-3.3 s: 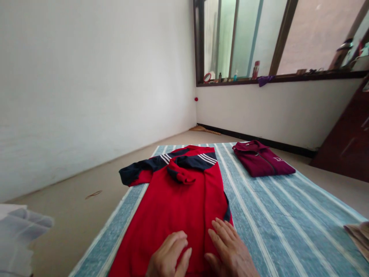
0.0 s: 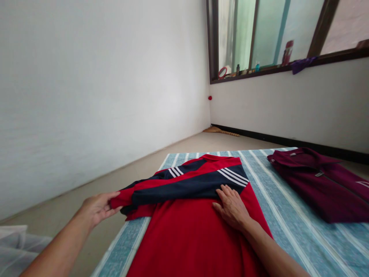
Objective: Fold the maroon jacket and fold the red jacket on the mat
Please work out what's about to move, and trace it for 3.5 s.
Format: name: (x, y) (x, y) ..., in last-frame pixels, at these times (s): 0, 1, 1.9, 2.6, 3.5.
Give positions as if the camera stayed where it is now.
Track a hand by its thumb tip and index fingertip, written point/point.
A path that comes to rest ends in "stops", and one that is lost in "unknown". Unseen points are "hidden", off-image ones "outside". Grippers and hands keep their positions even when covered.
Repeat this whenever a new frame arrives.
red jacket with navy striped sleeves: (193, 212) (195, 210) (195, 210) (197, 208) (201, 206)
left hand: (120, 192)/(118, 191) (127, 185)/(126, 185) unknown
right hand: (214, 203)/(215, 191) (226, 197)/(219, 195) stops

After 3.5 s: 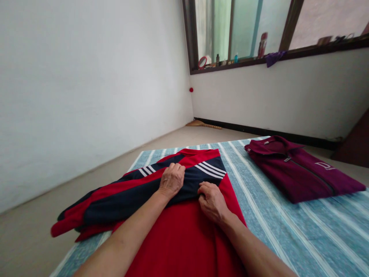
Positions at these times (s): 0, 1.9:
red jacket with navy striped sleeves: (176, 209) (169, 219)
left hand: (182, 173)/(183, 171) (74, 209)/(70, 211)
right hand: (203, 198)/(197, 197) (196, 203)/(191, 204)

